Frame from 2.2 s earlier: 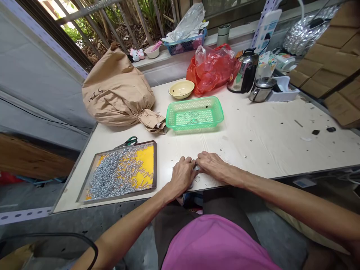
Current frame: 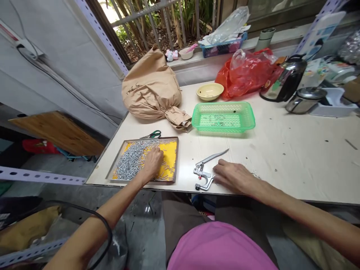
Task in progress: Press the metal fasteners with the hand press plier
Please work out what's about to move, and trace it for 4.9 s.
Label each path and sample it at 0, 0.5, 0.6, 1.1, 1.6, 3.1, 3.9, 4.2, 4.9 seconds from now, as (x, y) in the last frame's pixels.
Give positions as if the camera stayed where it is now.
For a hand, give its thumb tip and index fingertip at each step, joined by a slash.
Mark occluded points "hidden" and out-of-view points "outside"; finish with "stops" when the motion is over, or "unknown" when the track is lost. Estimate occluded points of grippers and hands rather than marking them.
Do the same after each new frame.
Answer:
silver hand press plier: (207, 175) (211, 166) (211, 166) (212, 165) (214, 165) (223, 163) (210, 168) (209, 171) (205, 173)
small metal fastener: hidden (201, 166) (205, 169) (205, 172) (205, 174) hidden hidden hidden hidden
left hand: (162, 156)/(164, 159) (203, 169)/(201, 170) (208, 170)/(204, 171) (207, 172)/(203, 176) (207, 172)/(203, 179) (221, 168)/(220, 159) (238, 188)/(238, 175) (244, 196)/(242, 178) (163, 157)/(164, 159)
right hand: (216, 173)/(217, 173) (223, 166)/(222, 167) (223, 166)/(222, 167) (223, 166)/(221, 167) (225, 174)/(216, 149) (228, 167)/(225, 161) (228, 153)/(226, 154) (216, 156)/(214, 156) (197, 173)/(192, 175)

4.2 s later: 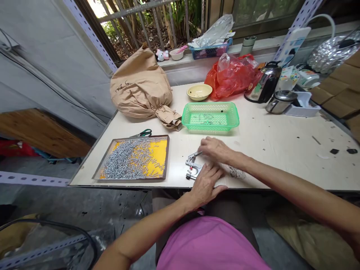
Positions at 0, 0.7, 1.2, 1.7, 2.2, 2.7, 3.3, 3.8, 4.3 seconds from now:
silver hand press plier: (196, 167) (191, 168) (191, 168) (198, 164) (200, 164) (199, 164) (199, 163) (204, 164) (207, 160)
left hand: (228, 188)/(226, 172) (153, 155)/(154, 157) (148, 152)/(149, 155) (191, 166)/(188, 171) (194, 169)/(186, 175) (196, 171)/(189, 175) (193, 170)/(187, 177) (203, 171)/(204, 155) (207, 164)/(205, 165)
right hand: (203, 153)/(202, 153) (186, 170)/(181, 172) (203, 132)/(199, 129) (206, 169)/(207, 170) (206, 168)/(207, 169) (205, 171)/(200, 149) (205, 167)/(202, 153) (208, 171)/(205, 153) (209, 165)/(209, 162)

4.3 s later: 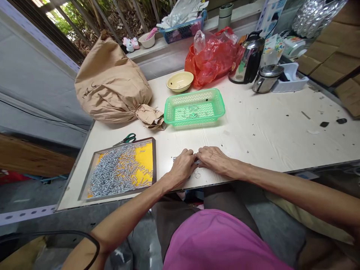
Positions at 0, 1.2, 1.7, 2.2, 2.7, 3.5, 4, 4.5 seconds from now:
silver hand press plier: (196, 160) (185, 174) (185, 174) (185, 171) (188, 169) (187, 168) (188, 168) (195, 166)
small metal fastener: hidden hidden hidden (171, 169) (180, 175) (180, 177) (181, 177) hidden
left hand: (197, 164)/(196, 164) (212, 214)/(214, 202) (140, 158)/(144, 158) (169, 168)/(169, 171) (186, 173)/(179, 179) (185, 176)/(177, 182) (183, 173)/(179, 175) (196, 171)/(194, 155)
right hand: (200, 163)/(200, 160) (181, 180)/(184, 180) (177, 129)/(176, 131) (198, 170)/(199, 167) (202, 170)/(204, 170) (199, 173)/(191, 149) (199, 170)/(191, 154) (202, 170)/(199, 157)

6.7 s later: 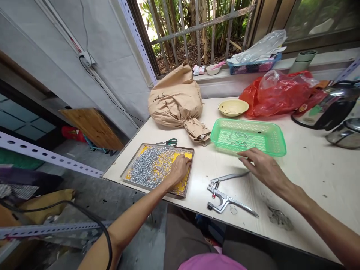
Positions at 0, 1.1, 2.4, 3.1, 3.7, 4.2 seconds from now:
silver hand press plier: (223, 197) (225, 195) (223, 192) (232, 194) (233, 197) (221, 199)
left hand: (189, 163)/(191, 164) (215, 189)/(212, 192) (215, 196)/(211, 202) (231, 201)/(233, 184) (234, 202)/(235, 192) (266, 261)/(262, 232)
right hand: (242, 158)/(238, 155) (241, 202)/(238, 202) (237, 202)/(230, 176) (239, 203)/(235, 183) (239, 198)/(241, 192) (232, 188)/(230, 188)

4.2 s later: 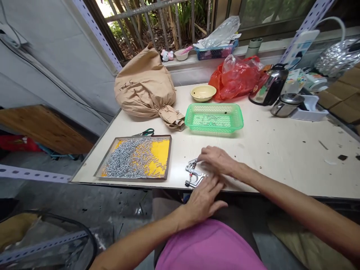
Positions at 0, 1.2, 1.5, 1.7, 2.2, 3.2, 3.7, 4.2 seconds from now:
silver hand press plier: (195, 174) (198, 171) (200, 168) (200, 168) (200, 168) (200, 168) (209, 169) (211, 164)
left hand: (228, 208)/(226, 189) (175, 165)/(174, 167) (195, 170)/(189, 176) (197, 172)/(190, 177) (196, 173)/(192, 177) (194, 173)/(190, 179) (208, 174)/(209, 159) (211, 169)/(208, 167)
right hand: (203, 163)/(203, 164) (208, 176)/(208, 177) (212, 170)/(210, 173) (214, 172)/(210, 173) (214, 172)/(211, 173) (208, 173)/(207, 160) (214, 176)/(213, 162) (212, 169)/(213, 167)

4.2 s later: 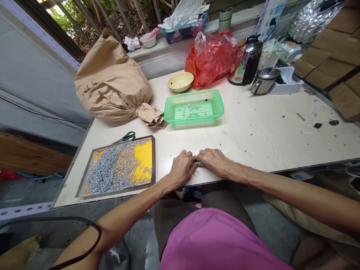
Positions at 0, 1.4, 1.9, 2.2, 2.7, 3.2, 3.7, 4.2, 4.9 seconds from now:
silver hand press plier: (196, 160) (180, 171) (184, 169) (185, 169) (186, 169) (185, 169) (185, 168) (195, 165) (187, 160)
small metal fastener: hidden hidden (174, 167) (177, 170) (178, 174) (177, 175) (178, 176) hidden hidden
left hand: (198, 164)/(195, 163) (139, 172)/(143, 173) (174, 169)/(175, 170) (179, 172)/(176, 170) (178, 175)/(175, 176) (179, 176)/(175, 177) (178, 176)/(175, 177) (196, 171)/(195, 157) (198, 173)/(202, 165)
right hand: (199, 164)/(201, 162) (175, 118)/(173, 118) (193, 171)/(193, 169) (196, 172)/(196, 170) (196, 172)/(196, 169) (195, 171)/(196, 170) (192, 170)/(189, 152) (200, 171)/(197, 158) (200, 161)/(200, 156)

